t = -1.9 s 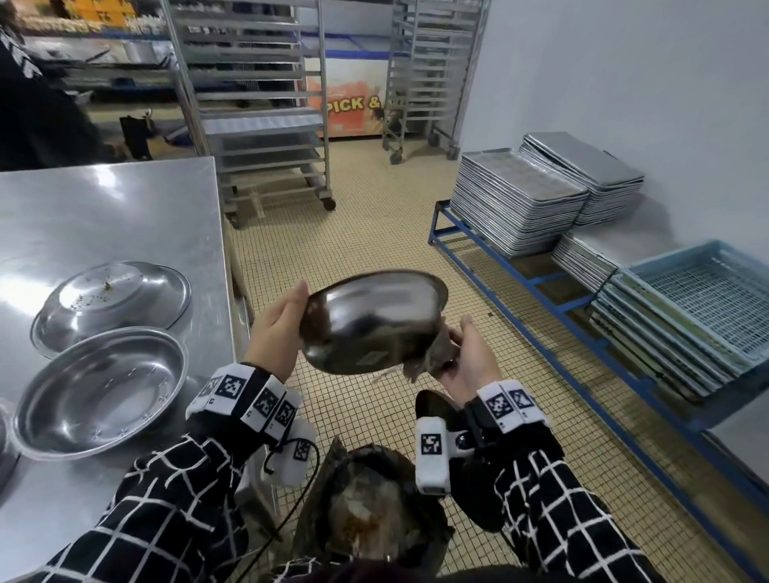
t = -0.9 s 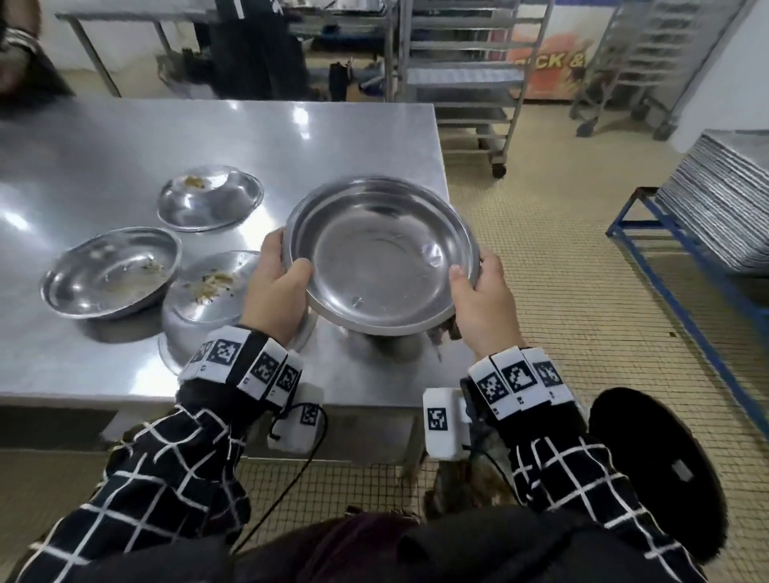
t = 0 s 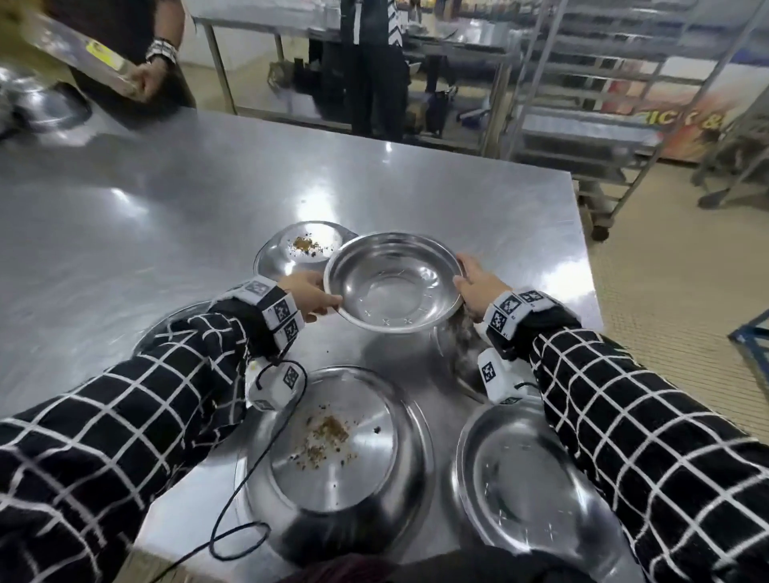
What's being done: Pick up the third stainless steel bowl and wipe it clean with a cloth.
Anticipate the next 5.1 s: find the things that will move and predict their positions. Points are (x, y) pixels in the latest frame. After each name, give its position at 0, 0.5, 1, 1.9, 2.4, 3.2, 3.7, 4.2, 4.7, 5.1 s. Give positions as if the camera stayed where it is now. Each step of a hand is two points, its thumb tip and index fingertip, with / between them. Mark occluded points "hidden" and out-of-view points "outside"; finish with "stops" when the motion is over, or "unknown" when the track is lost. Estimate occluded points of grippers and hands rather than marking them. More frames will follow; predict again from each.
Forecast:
stainless steel bowl: (394, 282) (382, 295) (402, 275) stops
stainless steel bowl: (171, 325) (171, 325) (171, 325) (183, 312) (346, 327) outside outside outside outside outside
grey-brown cloth: (463, 327) (402, 297) (341, 267) (267, 260) (484, 339) outside outside outside outside outside
left hand: (340, 303)/(338, 299) (333, 304)/(331, 286) (240, 318)/(221, 279) (109, 339)/(93, 299) (253, 338)/(277, 301) outside outside outside outside outside
right hand: (454, 277)/(454, 257) (427, 292)/(435, 277) (338, 280)/(330, 241) (270, 274)/(263, 263) (483, 335)/(468, 315) outside outside outside outside outside

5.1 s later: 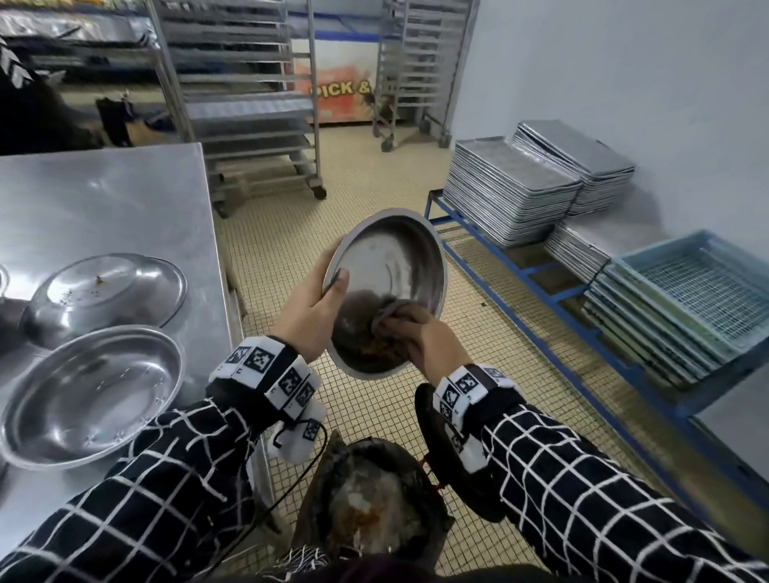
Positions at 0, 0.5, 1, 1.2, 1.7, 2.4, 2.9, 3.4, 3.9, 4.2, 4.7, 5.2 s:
stainless steel bowl: (384, 293) (379, 275) (368, 258) (370, 248) (384, 279) (351, 235) (357, 233) (367, 264) (367, 252) (342, 258) (358, 272) (356, 291)
grey-brown cloth: (384, 320) (404, 305) (366, 303) (355, 324) (373, 248) (341, 312) (338, 298) (442, 226) (451, 267) (434, 286) (379, 304) (389, 305)
left hand: (348, 266)/(346, 236) (344, 268)/(347, 228) (317, 243)/(321, 224) (318, 243)/(320, 219) (329, 258)/(335, 236) (300, 242)/(294, 210) (308, 224)/(306, 191) (312, 235)/(325, 217) (338, 285)/(327, 270) (302, 263)/(297, 246) (313, 248)/(314, 238) (313, 252)/(318, 247)
right hand: (393, 335)/(387, 321) (412, 290)/(400, 282) (380, 311)/(361, 295) (365, 320)/(345, 308) (383, 244)/(374, 225) (346, 297)/(335, 280) (331, 325)/(321, 296) (418, 243)/(440, 218) (436, 261)/(436, 267) (427, 273)/(422, 270) (375, 328)/(372, 318) (380, 331)/(380, 304)

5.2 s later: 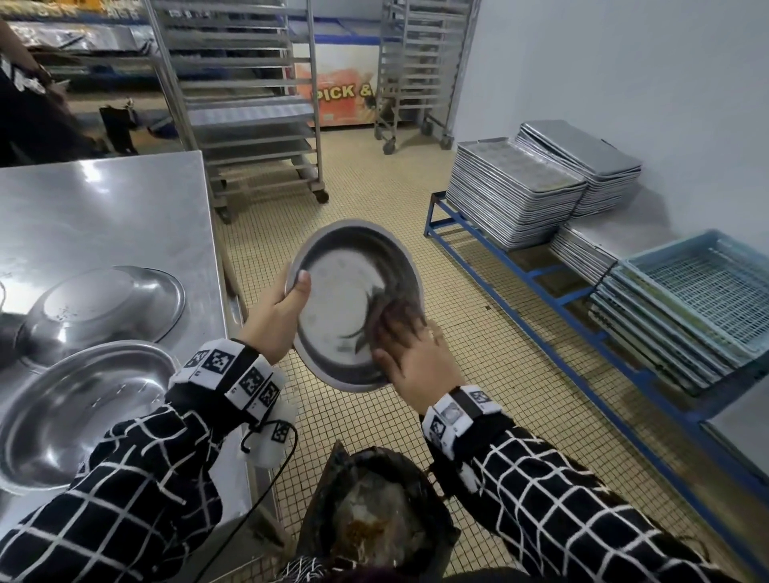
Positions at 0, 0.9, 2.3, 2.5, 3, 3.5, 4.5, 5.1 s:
stainless steel bowl: (354, 305) (358, 293) (364, 339) (365, 354) (347, 276) (346, 312) (357, 344) (364, 324)
grey-brown cloth: (389, 319) (449, 305) (426, 278) (431, 301) (416, 339) (319, 340) (394, 272) (447, 300)
left hand: (309, 267)/(316, 261) (313, 315)/(304, 282) (307, 289)/(327, 293) (313, 300)/(327, 301) (305, 301)/(298, 283) (291, 282)/(285, 273) (301, 293)/(319, 312) (299, 293)/(311, 289)
right hand: (380, 346)/(380, 317) (440, 302)/(436, 301) (406, 296)/(419, 269) (417, 304)/(416, 309) (427, 295)/(416, 298) (301, 394)/(298, 358) (400, 293)/(397, 271) (436, 297)/(437, 280)

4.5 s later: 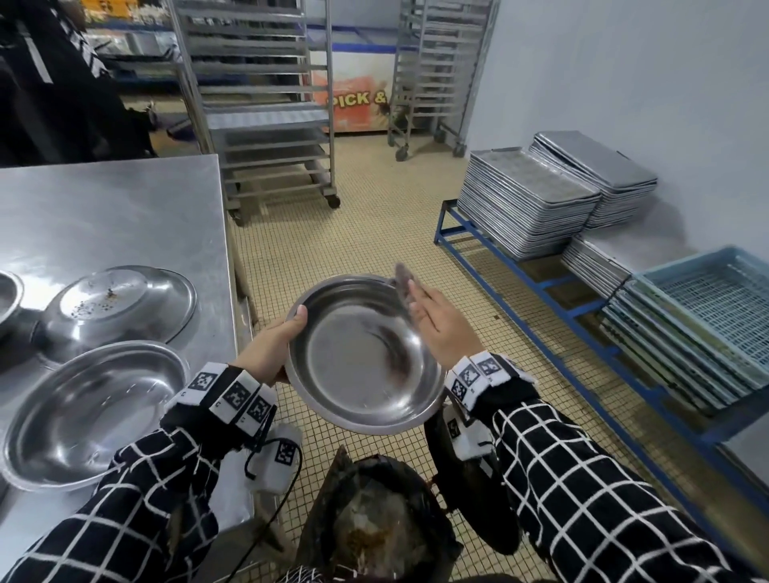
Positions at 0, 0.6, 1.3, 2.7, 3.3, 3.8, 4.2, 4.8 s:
stainless steel bowl: (365, 353) (374, 333) (378, 318) (383, 290) (376, 286) (386, 336) (382, 294) (346, 277)
grey-brown cloth: (405, 282) (458, 312) (465, 318) (472, 301) (465, 296) (468, 290) (474, 305) (425, 345)
left hand: (312, 301)/(328, 320) (309, 300)/(322, 296) (319, 306)/(324, 292) (325, 301)/(331, 288) (325, 295)/(340, 308) (325, 300)/(342, 303) (337, 304)/(315, 273) (299, 278)/(281, 249)
right hand: (410, 304)/(408, 281) (447, 309)/(447, 292) (451, 309)/(448, 299) (457, 293)/(466, 273) (456, 292)/(464, 272) (453, 294)/(449, 272) (460, 300)/(472, 279) (435, 327)/(432, 301)

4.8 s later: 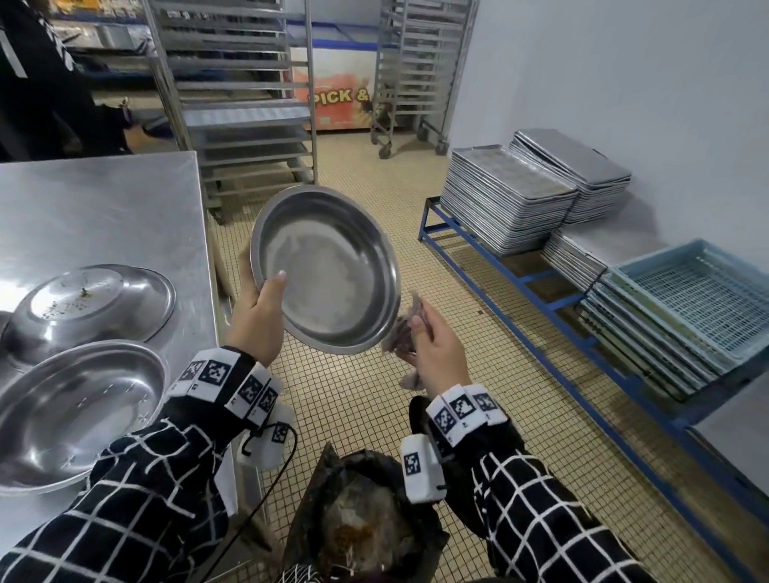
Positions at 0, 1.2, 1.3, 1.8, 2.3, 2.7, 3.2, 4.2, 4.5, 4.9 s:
stainless steel bowl: (326, 269) (364, 303) (374, 310) (369, 316) (365, 322) (374, 328) (355, 351) (363, 347) (371, 361) (354, 349)
grey-brown cloth: (405, 335) (372, 296) (353, 283) (388, 271) (397, 292) (439, 298) (383, 273) (435, 309) (400, 297) (390, 283)
left hand: (277, 271)/(260, 242) (306, 277)/(325, 285) (313, 282)/(332, 285) (310, 285)/(332, 292) (310, 288)/(329, 297) (315, 287)/(333, 293) (332, 293)/(341, 315) (316, 305)/(321, 312) (348, 316)/(353, 329) (333, 292)/(337, 316)
right hand: (414, 318)/(411, 292) (350, 350)/(346, 304) (355, 316)/(349, 273) (353, 322)/(358, 276) (371, 334)/(380, 291) (447, 302)/(441, 296) (365, 313)/(368, 286) (438, 299)/(427, 303) (402, 294)/(400, 291) (381, 306)/(385, 289)

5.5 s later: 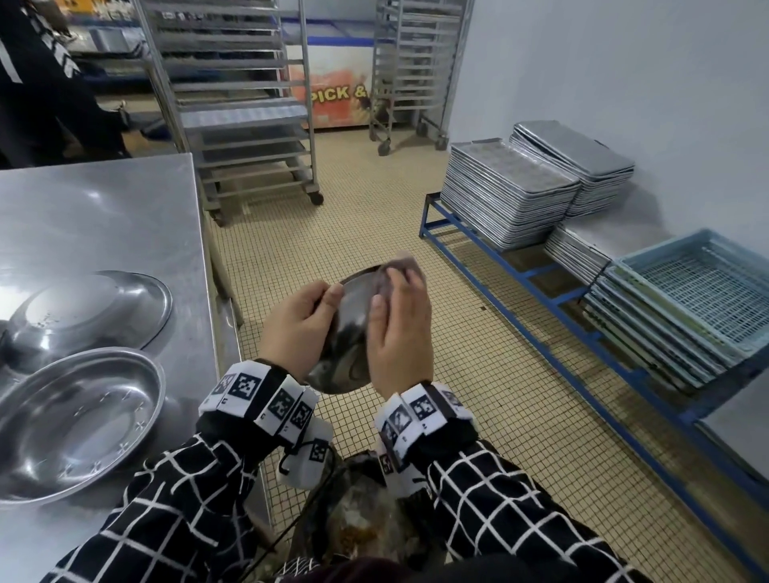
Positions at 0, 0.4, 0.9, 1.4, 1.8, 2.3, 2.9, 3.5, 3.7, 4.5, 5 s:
stainless steel bowl: (352, 331) (360, 340) (333, 364) (359, 353) (364, 380) (362, 350) (371, 343) (374, 377) (352, 359) (359, 344) (370, 331)
grey-brown cloth: (399, 272) (430, 324) (365, 298) (434, 322) (383, 312) (417, 318) (448, 332) (394, 305) (372, 289) (401, 272) (454, 308)
left hand: (338, 286)/(336, 315) (317, 292)/(321, 320) (325, 297)/(328, 309) (304, 328)/(307, 320) (336, 327)/(343, 344) (320, 308)/(328, 330) (320, 306)/(329, 315) (344, 328)/(351, 341) (326, 310)/(336, 331) (337, 300)/(337, 322) (306, 316)/(310, 304)
right hand: (390, 293)/(396, 274) (435, 314)/(423, 320) (342, 326)/(344, 303) (432, 313)/(422, 321) (374, 319)/(379, 304) (423, 313)/(421, 308) (451, 329)/(440, 328) (390, 306)/(389, 301) (366, 315)/(376, 298) (404, 288)/(407, 264) (457, 301)/(446, 303)

